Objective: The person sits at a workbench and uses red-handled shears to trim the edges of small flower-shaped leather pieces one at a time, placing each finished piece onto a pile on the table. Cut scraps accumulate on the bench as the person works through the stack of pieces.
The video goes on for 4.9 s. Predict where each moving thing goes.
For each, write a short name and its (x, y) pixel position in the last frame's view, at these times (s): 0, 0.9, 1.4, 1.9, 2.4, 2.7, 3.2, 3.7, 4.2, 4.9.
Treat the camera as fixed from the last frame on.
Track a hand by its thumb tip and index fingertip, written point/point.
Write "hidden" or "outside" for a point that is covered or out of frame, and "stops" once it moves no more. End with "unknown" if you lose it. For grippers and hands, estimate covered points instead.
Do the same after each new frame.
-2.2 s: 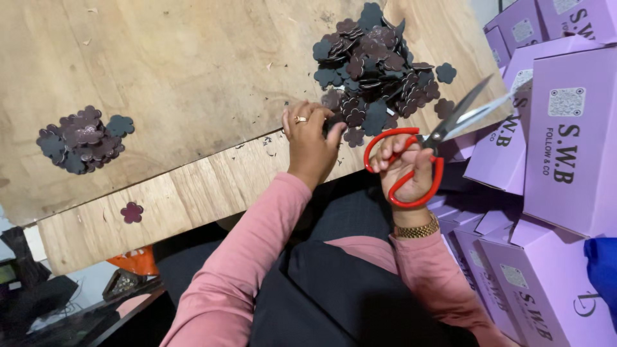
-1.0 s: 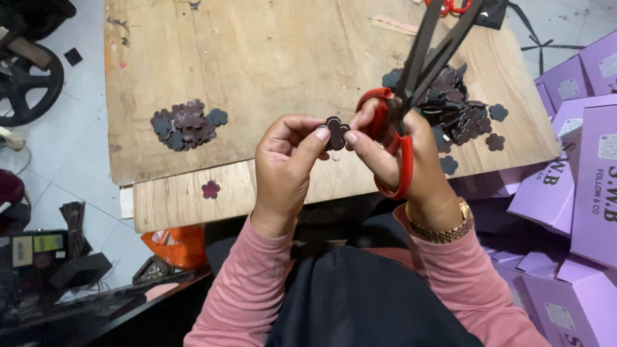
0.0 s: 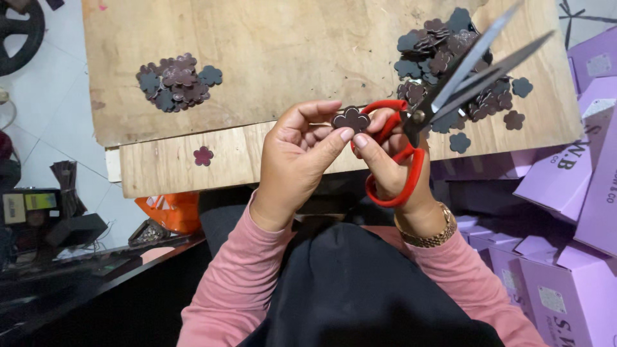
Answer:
red-handled shears: (416, 119) (370, 139) (354, 146) (352, 147) (350, 144) (346, 142) (344, 147) (344, 142) (347, 144) (343, 152)
dark brown leather flower piece: (351, 121) (336, 104) (342, 108) (343, 110) (341, 107) (337, 108) (332, 112) (331, 106) (335, 108) (322, 113)
left hand: (343, 134)/(338, 108) (327, 114)/(323, 99) (330, 118)/(324, 115) (333, 124)/(323, 122) (332, 122)/(322, 119) (327, 122)/(317, 119) (322, 123)/(312, 120) (328, 122)/(326, 121) (330, 122)/(328, 122) (311, 125)/(313, 132)
right hand: (360, 140)/(371, 127) (342, 171)/(344, 141) (333, 190)/(329, 149) (331, 190)/(323, 143) (335, 179)/(328, 158) (344, 177)/(335, 168) (351, 176)/(339, 177) (348, 168)/(336, 173) (352, 172)/(336, 170) (355, 182)/(333, 179)

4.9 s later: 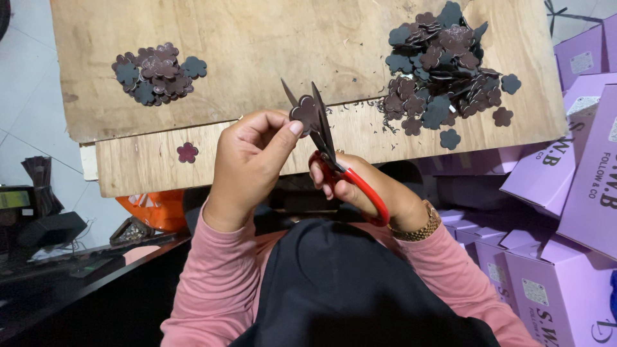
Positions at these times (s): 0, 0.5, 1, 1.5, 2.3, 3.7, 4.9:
red-handled shears: (328, 156) (327, 161) (327, 162) (331, 161) (337, 141) (398, 123) (332, 145)
dark brown leather flower piece: (308, 115) (312, 122) (311, 122) (319, 123) (306, 102) (323, 116) (316, 110)
left hand: (296, 127)/(297, 134) (300, 135)/(297, 139) (299, 134)/(297, 141) (307, 137)/(304, 141) (297, 119)/(296, 116) (317, 122)/(319, 118) (311, 124)/(304, 105)
right hand: (339, 189)/(318, 184) (338, 200)/(316, 185) (342, 196)/(327, 191) (343, 199)/(320, 185) (321, 172)/(323, 160) (345, 142)/(363, 132) (309, 182)/(315, 162)

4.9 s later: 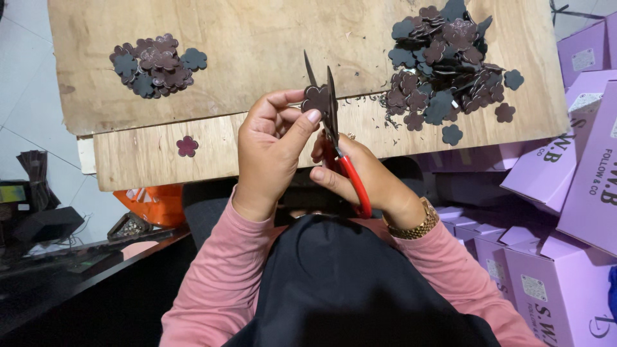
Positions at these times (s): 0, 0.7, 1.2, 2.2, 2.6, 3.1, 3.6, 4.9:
red-handled shears: (334, 138) (333, 139) (330, 140) (408, 119) (425, 110) (397, 133) (426, 125) (345, 146)
dark brown leather flower piece: (318, 101) (321, 109) (316, 111) (336, 121) (343, 119) (332, 127) (343, 121) (318, 110)
left hand: (313, 116)/(305, 96) (315, 122)/(304, 102) (311, 118)/(305, 109) (331, 122)/(337, 123) (336, 120)/(344, 119) (339, 124)/(338, 127) (346, 133)/(348, 124) (315, 119)/(308, 94)
right hand: (311, 175)/(317, 155) (317, 174)/(318, 156) (322, 176)/(319, 159) (349, 134)/(367, 120) (361, 130)/(378, 116) (347, 141)/(368, 125) (360, 131)/(382, 122) (328, 185)/(321, 151)

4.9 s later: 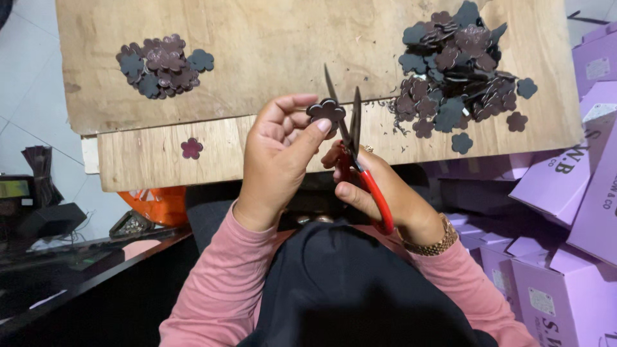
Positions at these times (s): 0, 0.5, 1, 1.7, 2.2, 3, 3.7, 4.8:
red-handled shears: (352, 151) (349, 164) (347, 159) (345, 161) (342, 157) (342, 156) (342, 156) (350, 168)
dark brown leather flower piece: (326, 115) (329, 121) (327, 123) (327, 123) (325, 121) (323, 121) (328, 118) (335, 129)
left hand: (323, 123)/(316, 98) (324, 134)/(304, 105) (322, 133)/(302, 108) (320, 132)/(312, 122) (318, 130)/(307, 118) (316, 130)/(297, 111) (320, 129)/(323, 131) (327, 140)/(327, 145)
right hand: (334, 192)/(327, 156) (336, 197)/(327, 173) (340, 194)/(330, 174) (341, 196)/(325, 174) (336, 192)/(330, 177) (340, 187)/(342, 183) (341, 191)/(331, 177) (353, 203)/(338, 191)

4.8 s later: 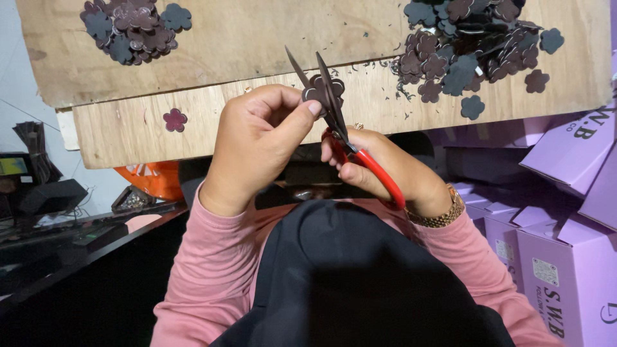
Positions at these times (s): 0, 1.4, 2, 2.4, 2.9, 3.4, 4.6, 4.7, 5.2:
red-handled shears: (340, 136) (339, 135) (340, 134) (339, 136) (341, 135) (404, 83) (420, 77) (405, 88) (334, 130)
dark brown leather flower piece: (323, 93) (310, 83) (324, 99) (326, 100) (317, 85) (333, 96) (326, 101) (319, 98) (310, 86)
left hand: (314, 105)/(315, 111) (304, 98)/(310, 101) (316, 114)/(318, 115) (317, 115)/(321, 116) (311, 103)/(316, 104) (326, 112)/(325, 107) (323, 111)/(332, 104) (317, 108)/(324, 94) (309, 100)/(296, 67)
right hand: (341, 175)/(328, 162) (340, 174)/(316, 154) (339, 172)/(319, 148) (339, 179)/(313, 134) (345, 177)/(318, 140) (342, 111)/(357, 94) (354, 114)/(368, 100) (346, 123)/(360, 107) (312, 175)/(313, 138)

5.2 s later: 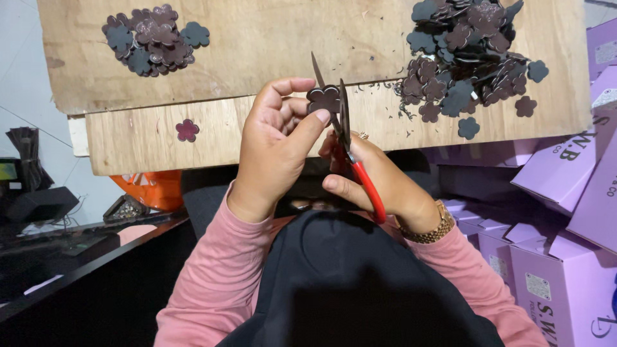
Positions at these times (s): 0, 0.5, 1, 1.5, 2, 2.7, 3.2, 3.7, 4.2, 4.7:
red-handled shears: (345, 144) (345, 146) (345, 147) (346, 149) (346, 147) (346, 153) (348, 155) (350, 158) (349, 156) (364, 140)
dark brown leather flower piece: (325, 101) (330, 113) (331, 113) (328, 107) (331, 111) (330, 121) (332, 123) (333, 124) (334, 124) (321, 104)
left hand: (324, 114)/(313, 83) (328, 124)/(313, 92) (327, 125)/(311, 95) (322, 124)/(308, 98) (328, 126)/(309, 93) (326, 130)/(299, 114) (328, 135)/(301, 118) (328, 134)/(302, 118) (328, 134)/(302, 118) (317, 116)/(311, 102)
right hand: (323, 186)/(323, 151) (328, 187)/(318, 149) (332, 184)/(322, 153) (350, 184)/(322, 163) (330, 190)/(326, 146) (340, 199)/(325, 166) (355, 192)/(320, 171) (349, 201)/(324, 164) (348, 198)/(330, 167) (356, 175)/(332, 148)

